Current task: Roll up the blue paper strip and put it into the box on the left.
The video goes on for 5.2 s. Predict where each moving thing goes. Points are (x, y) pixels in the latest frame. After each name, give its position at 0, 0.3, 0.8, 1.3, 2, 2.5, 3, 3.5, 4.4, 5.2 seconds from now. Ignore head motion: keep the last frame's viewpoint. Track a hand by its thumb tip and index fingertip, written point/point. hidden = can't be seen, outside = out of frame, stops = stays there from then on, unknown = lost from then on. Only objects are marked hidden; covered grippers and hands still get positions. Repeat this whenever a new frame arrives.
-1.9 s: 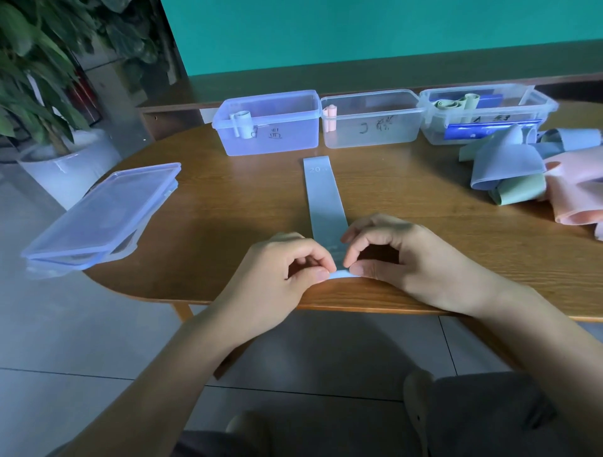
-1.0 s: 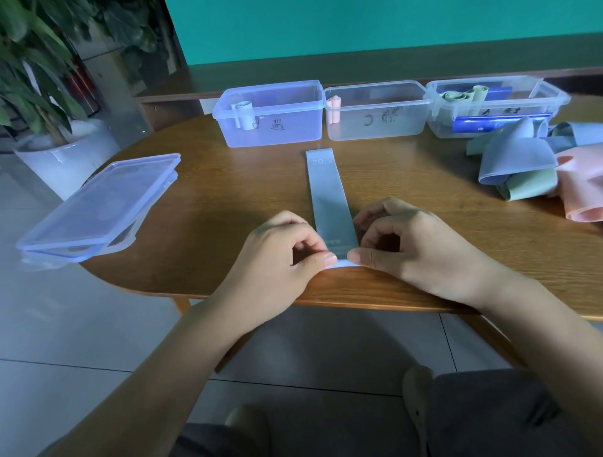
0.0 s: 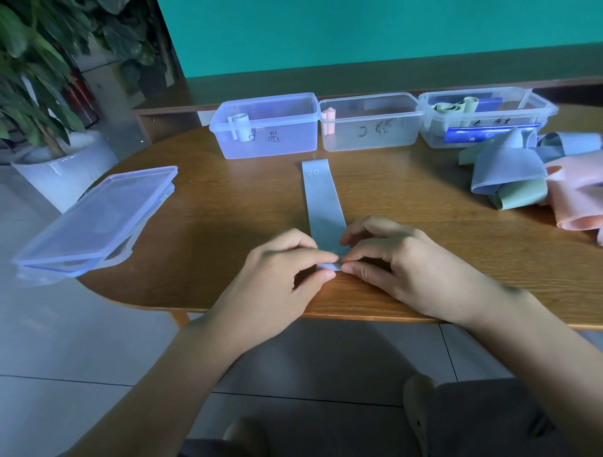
blue paper strip: (324, 213) (324, 212) (323, 210) (323, 207) (322, 201) (322, 198) (321, 195) (321, 193) (324, 223) (323, 215)
left hand: (329, 270)/(331, 254) (330, 267)/(330, 259) (329, 263)/(329, 245) (324, 249)/(328, 244) (326, 244)/(325, 234) (320, 238)/(323, 227) (318, 232)/(321, 219) (316, 222)/(322, 214) (321, 256)/(320, 248) (320, 242)/(322, 226)
right hand: (349, 266)/(341, 267) (348, 262)/(342, 265) (347, 262)/(339, 254) (348, 252)/(340, 242) (347, 245)/(335, 236) (348, 237)/(336, 224) (344, 235)/(332, 224) (341, 224)/(333, 217) (348, 252)/(345, 252) (344, 247)/(337, 236)

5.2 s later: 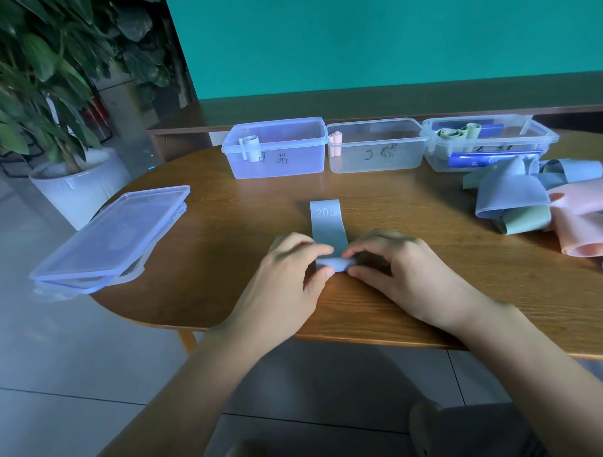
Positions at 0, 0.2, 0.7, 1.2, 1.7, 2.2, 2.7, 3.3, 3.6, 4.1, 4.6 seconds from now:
blue paper strip: (330, 237) (329, 237) (326, 233) (327, 229) (325, 223) (326, 218) (326, 212) (326, 203) (328, 197) (324, 187) (320, 171)
left hand: (327, 264)/(329, 248) (329, 268)/(330, 253) (322, 257)/(326, 242) (322, 252)/(326, 235) (322, 242)/(326, 225) (322, 236)/(330, 217) (321, 228)/(322, 208) (318, 218)/(320, 198) (317, 215)/(322, 197) (322, 200)/(320, 180) (320, 188)/(320, 181)
right hand: (351, 270)/(343, 258) (351, 260)/(343, 253) (348, 256)/(340, 245) (342, 254)/(334, 238) (341, 242)/(332, 231) (340, 234)/(330, 220) (340, 226)/(330, 207) (340, 216)/(329, 201) (338, 212)/(328, 192) (335, 198)/(326, 183) (333, 183)/(330, 172)

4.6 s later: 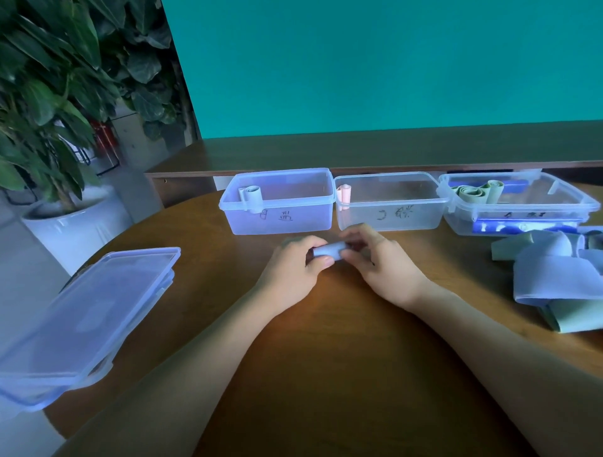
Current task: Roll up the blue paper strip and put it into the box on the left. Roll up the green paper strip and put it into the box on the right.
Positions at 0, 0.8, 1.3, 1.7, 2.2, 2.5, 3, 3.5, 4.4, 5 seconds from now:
blue paper strip: (330, 251) (281, 170) (270, 194) stops
left hand: (328, 255)/(328, 245) (252, 199)/(237, 191) (250, 201)/(243, 192) (252, 202)/(243, 191) (253, 202)/(243, 190) (254, 202)/(243, 190) (254, 203)/(243, 191) (254, 203)/(243, 187) (475, 304)/(458, 282) outside
right hand: (343, 252)/(339, 239) (286, 169)/(288, 164) (271, 188)/(273, 182) (268, 189)/(270, 183) (267, 187)/(270, 183) (268, 191)/(272, 184) (280, 190)/(279, 187) (285, 185)/(284, 180) (550, 323)/(541, 325) outside

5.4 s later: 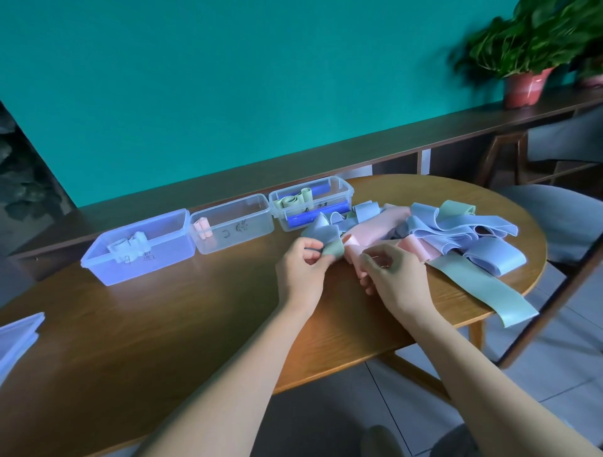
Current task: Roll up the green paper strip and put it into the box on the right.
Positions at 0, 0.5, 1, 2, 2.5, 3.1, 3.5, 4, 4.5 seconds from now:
green paper strip: (334, 249) (314, 206) (270, 212) (103, 440) (185, 371) (211, 361) (173, 327) (178, 287) (176, 311)
left hand: (334, 254)/(324, 247) (303, 190)/(299, 183) (238, 128)/(237, 115) outside (114, 296)/(116, 295) (158, 259)/(160, 261) (108, 244)/(113, 244) (41, 278)/(39, 269) (94, 365)/(104, 357)
right hand: (364, 252)/(362, 258) (328, 220)/(339, 202) (262, 158)/(266, 139) outside/(3, 209) (131, 281)/(134, 286) (163, 253)/(163, 258) (160, 337)/(169, 332) (182, 283)/(189, 279) (206, 264)/(210, 258)

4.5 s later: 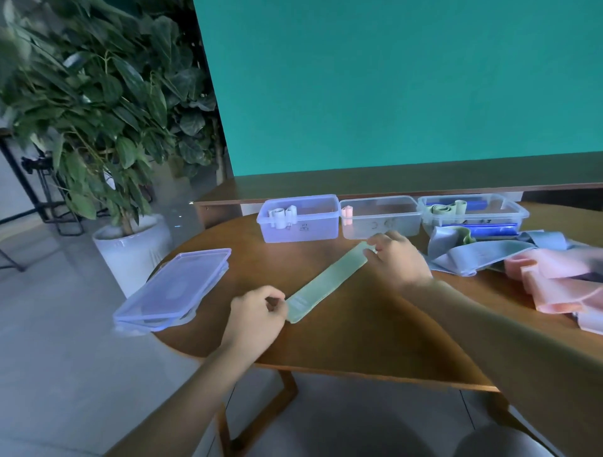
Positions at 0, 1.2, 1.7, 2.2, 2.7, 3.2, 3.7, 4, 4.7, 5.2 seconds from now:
green paper strip: (329, 280) (341, 295) (341, 296) (342, 293) (341, 293) (341, 292) (342, 291) (341, 290) (340, 287) (339, 285)
left hand: (279, 299)/(284, 297) (349, 348)/(343, 333) (348, 352)/(344, 347) (346, 338)/(340, 342) (344, 339)/(347, 341) (346, 333)/(342, 336) (343, 332)/(346, 333) (348, 334)/(348, 331) (345, 330)/(344, 324) (342, 320)/(344, 315)
right hand: (367, 247)/(368, 242) (351, 298)/(346, 293) (366, 356)/(367, 349) (362, 342)/(375, 346) (364, 340)/(356, 344) (361, 339)/(361, 340) (360, 334)/(366, 329) (364, 333)/(361, 334) (363, 324)/(359, 326) (360, 323)/(353, 321)

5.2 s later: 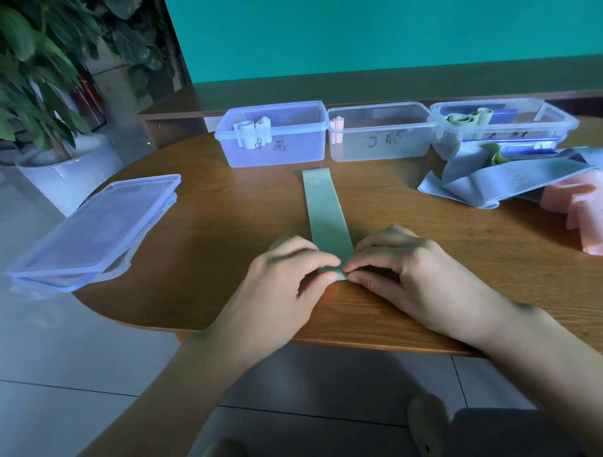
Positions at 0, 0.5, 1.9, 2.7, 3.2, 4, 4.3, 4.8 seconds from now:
green paper strip: (326, 222) (326, 217) (322, 208) (323, 201) (321, 197) (320, 191) (320, 186) (318, 183)
left hand: (329, 270)/(331, 263) (332, 259)/(333, 256) (321, 249)/(322, 230) (312, 236)/(319, 218) (309, 231)/(317, 210) (307, 214)/(311, 192) (312, 208)/(313, 186) (324, 194)/(313, 182)
right hand: (354, 274)/(344, 271) (352, 263)/(343, 257) (346, 253)/(333, 239) (343, 243)/(331, 224) (340, 232)/(330, 213) (336, 219)/(327, 198) (336, 210)/(328, 192) (335, 197)/(328, 186)

